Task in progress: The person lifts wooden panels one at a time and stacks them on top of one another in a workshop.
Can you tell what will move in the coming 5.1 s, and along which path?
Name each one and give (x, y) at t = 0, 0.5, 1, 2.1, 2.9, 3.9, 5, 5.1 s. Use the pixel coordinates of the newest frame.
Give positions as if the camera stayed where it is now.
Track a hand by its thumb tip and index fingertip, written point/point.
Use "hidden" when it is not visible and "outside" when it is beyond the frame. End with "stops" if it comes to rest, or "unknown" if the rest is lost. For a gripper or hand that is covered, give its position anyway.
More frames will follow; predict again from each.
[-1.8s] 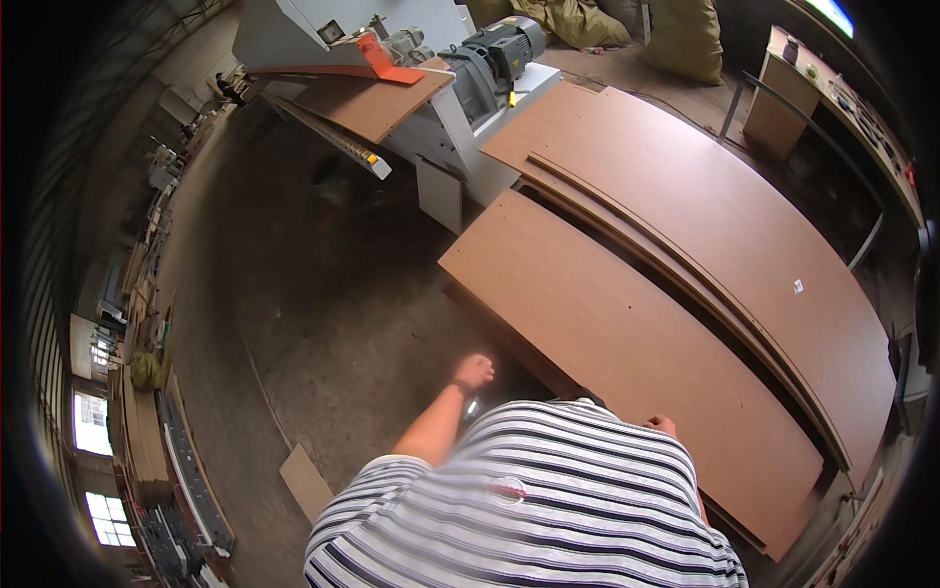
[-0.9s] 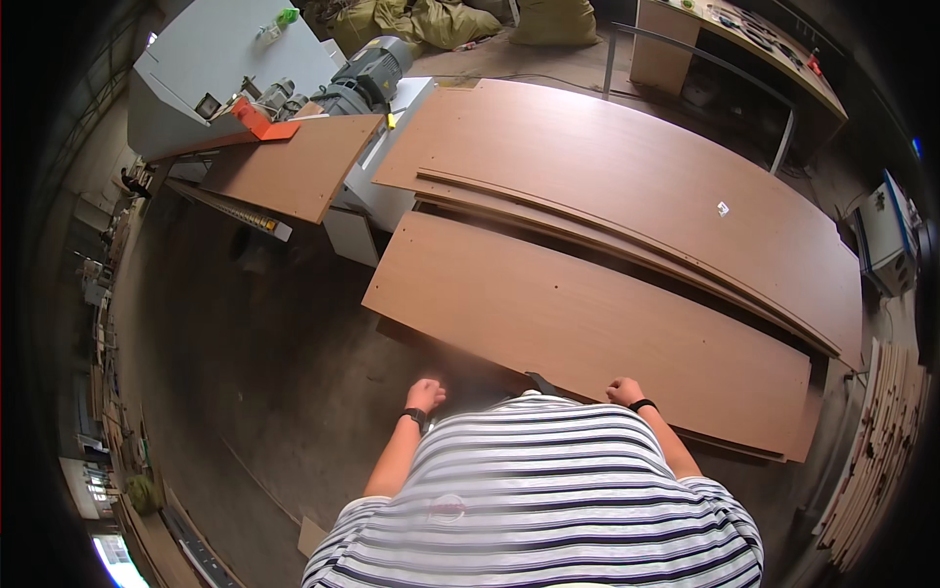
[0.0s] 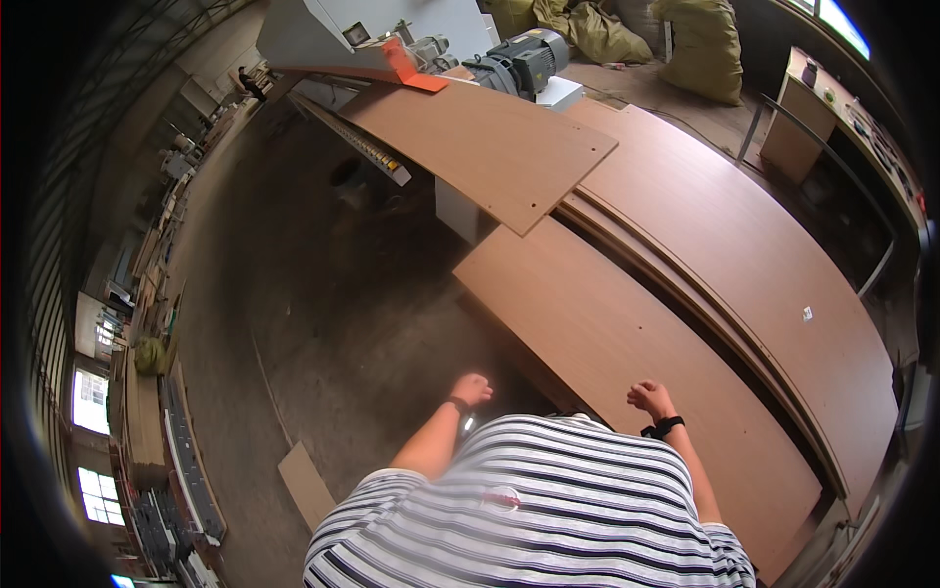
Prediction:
narrow brown wooden panel: (467, 141) (467, 141) (509, 157) (615, 368) (641, 367) stops
left hand: (483, 377)/(488, 381) (470, 369)/(474, 371) (478, 261)/(488, 265) (531, 323)/(532, 321) (616, 418)/(620, 427) (506, 372)/(509, 375) (519, 375)/(522, 379) (519, 375)/(521, 378)
right hand: (635, 381)/(632, 386) (610, 290)/(599, 289) (642, 310)/(641, 316) (711, 531)/(697, 540) (725, 531)/(723, 532) (682, 456)/(680, 460) (680, 436)/(678, 441) (679, 436)/(677, 440)

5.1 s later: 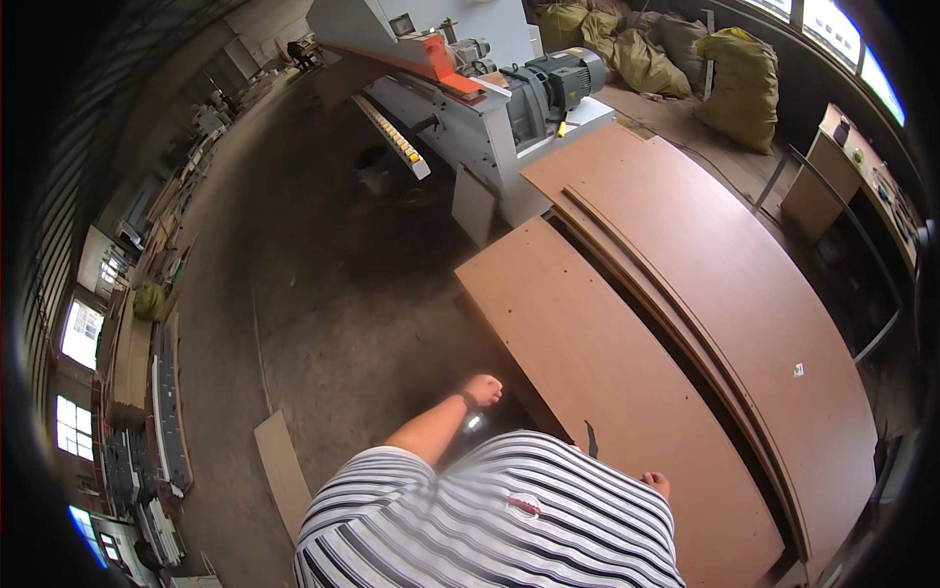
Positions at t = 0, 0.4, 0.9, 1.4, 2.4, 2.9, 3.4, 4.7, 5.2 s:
narrow brown wooden panel: (624, 397) (624, 397) (623, 392) (620, 366) (614, 335) (614, 390) stops
left hand: (499, 382)/(501, 386) (496, 305)/(497, 310) (536, 215)/(536, 218) (572, 197)/(569, 186) (522, 212)/(528, 215) (426, 353)/(430, 355) (407, 299)/(409, 301) (411, 249)/(418, 255) (427, 275)/(434, 278)
right hand: (647, 470)/(645, 474) (638, 434)/(640, 438) (606, 375)/(638, 368) (600, 379)/(638, 368) (605, 381)/(638, 368) (605, 446)/(610, 445) (606, 440)/(610, 443) (568, 411)/(572, 415) (469, 315)/(471, 318)

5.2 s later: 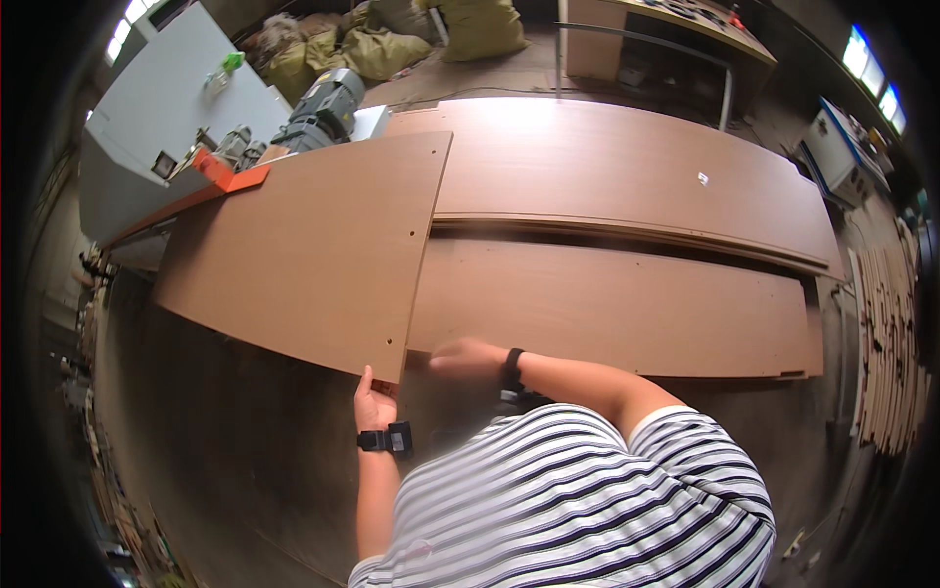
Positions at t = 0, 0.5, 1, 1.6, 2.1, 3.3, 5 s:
wide notched wooden panel: (301, 250) (301, 250) (301, 250) (301, 250) (409, 287) (535, 231) (621, 169)
left hand: (367, 364)/(375, 361) (357, 350)/(372, 340) (392, 359)/(400, 350) (342, 349)/(358, 341) (321, 337)/(337, 330) (491, 335)/(511, 339) (567, 244)/(568, 253)
right hand: (437, 362)/(437, 363) (480, 354)/(485, 362) (553, 367)/(546, 371) (647, 391)/(634, 380) (689, 387)/(682, 378) (714, 339)/(699, 341) (729, 271)/(724, 272)

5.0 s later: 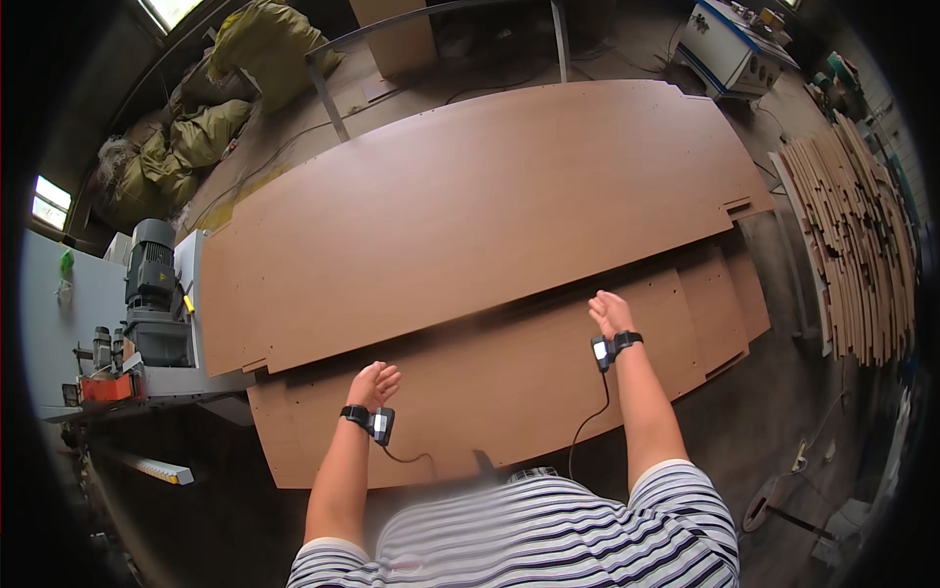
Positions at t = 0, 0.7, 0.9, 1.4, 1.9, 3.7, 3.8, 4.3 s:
left hand: (375, 360)/(384, 361) (375, 523)/(378, 518) (397, 514)/(402, 508) (400, 564)/(403, 559) (421, 563)/(423, 559) (414, 551)/(418, 547) stops
right hand: (602, 290)/(597, 289) (561, 355)/(567, 364) (560, 394)/(559, 398) (529, 444)/(529, 442) (491, 431)/(491, 426) (511, 439)/(513, 432) (513, 439)/(515, 433) (523, 441)/(526, 435)

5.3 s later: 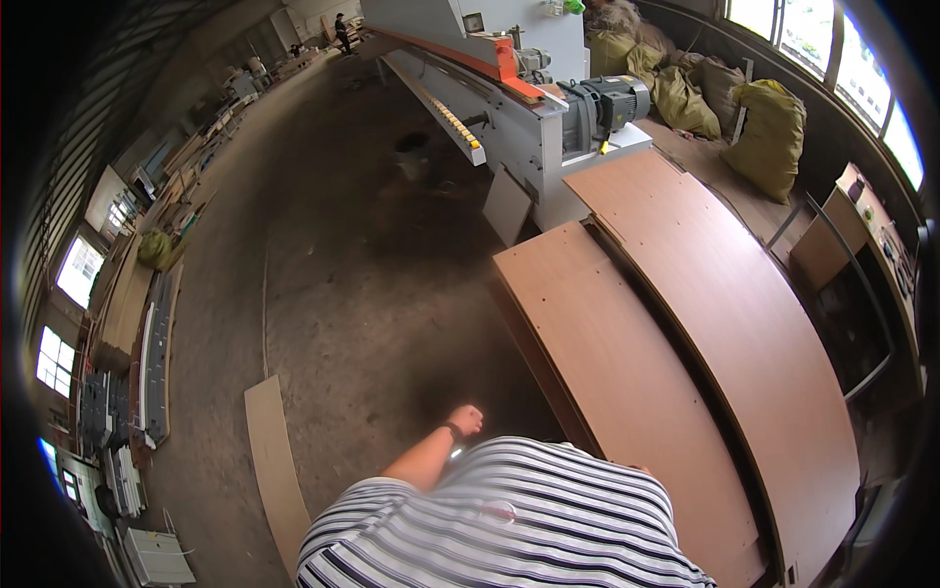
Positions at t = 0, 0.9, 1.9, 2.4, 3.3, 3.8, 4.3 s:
wide notched wooden panel: (734, 309) (734, 309) (734, 309) (734, 309) (724, 286) (726, 297) (742, 318)
left hand: (480, 410)/(481, 415) (480, 418)/(474, 417) (475, 421)/(468, 419) (507, 382)/(500, 379) (619, 253)/(614, 263) (629, 256)/(619, 263) (595, 288)/(587, 287)
right hand: (624, 467)/(624, 468) (620, 471)/(621, 470) (619, 473)/(619, 473) (630, 484)/(627, 484) (607, 479)/(603, 481) (603, 488)/(599, 491) (612, 477)/(606, 480)

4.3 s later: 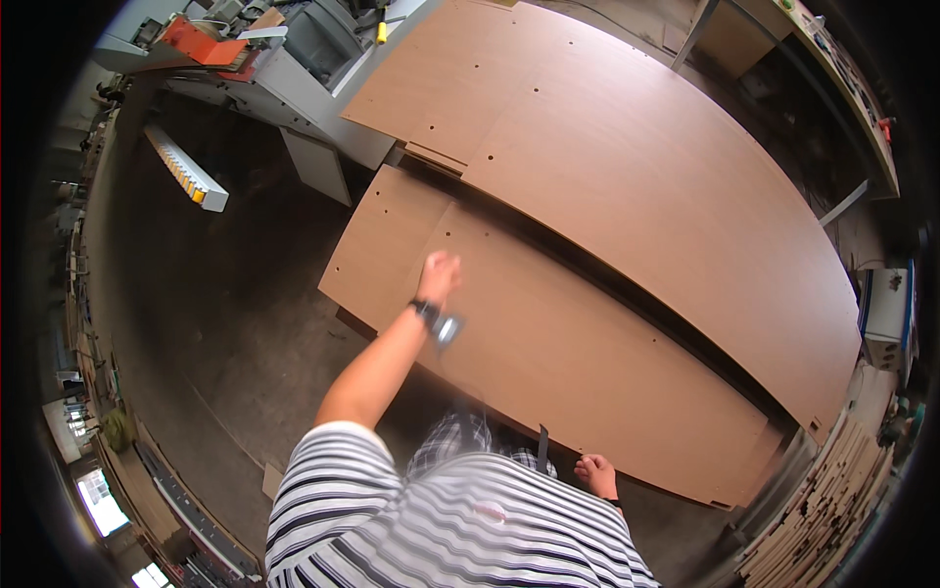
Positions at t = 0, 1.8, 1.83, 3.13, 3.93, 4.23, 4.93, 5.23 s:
left hand: (455, 257)/(445, 252) (350, 420)/(353, 416) (352, 422)/(356, 418) (371, 433)/(376, 429) (370, 431)/(375, 427) (357, 421)/(364, 419) (258, 363)/(282, 355) (276, 353)/(288, 348)
right hand: (587, 455)/(583, 457) (574, 425)/(575, 422) (577, 424)/(576, 421) (585, 427)/(587, 423) (584, 436)/(588, 432) (585, 431)/(588, 428) (574, 442)/(575, 437) (544, 443)/(546, 435)

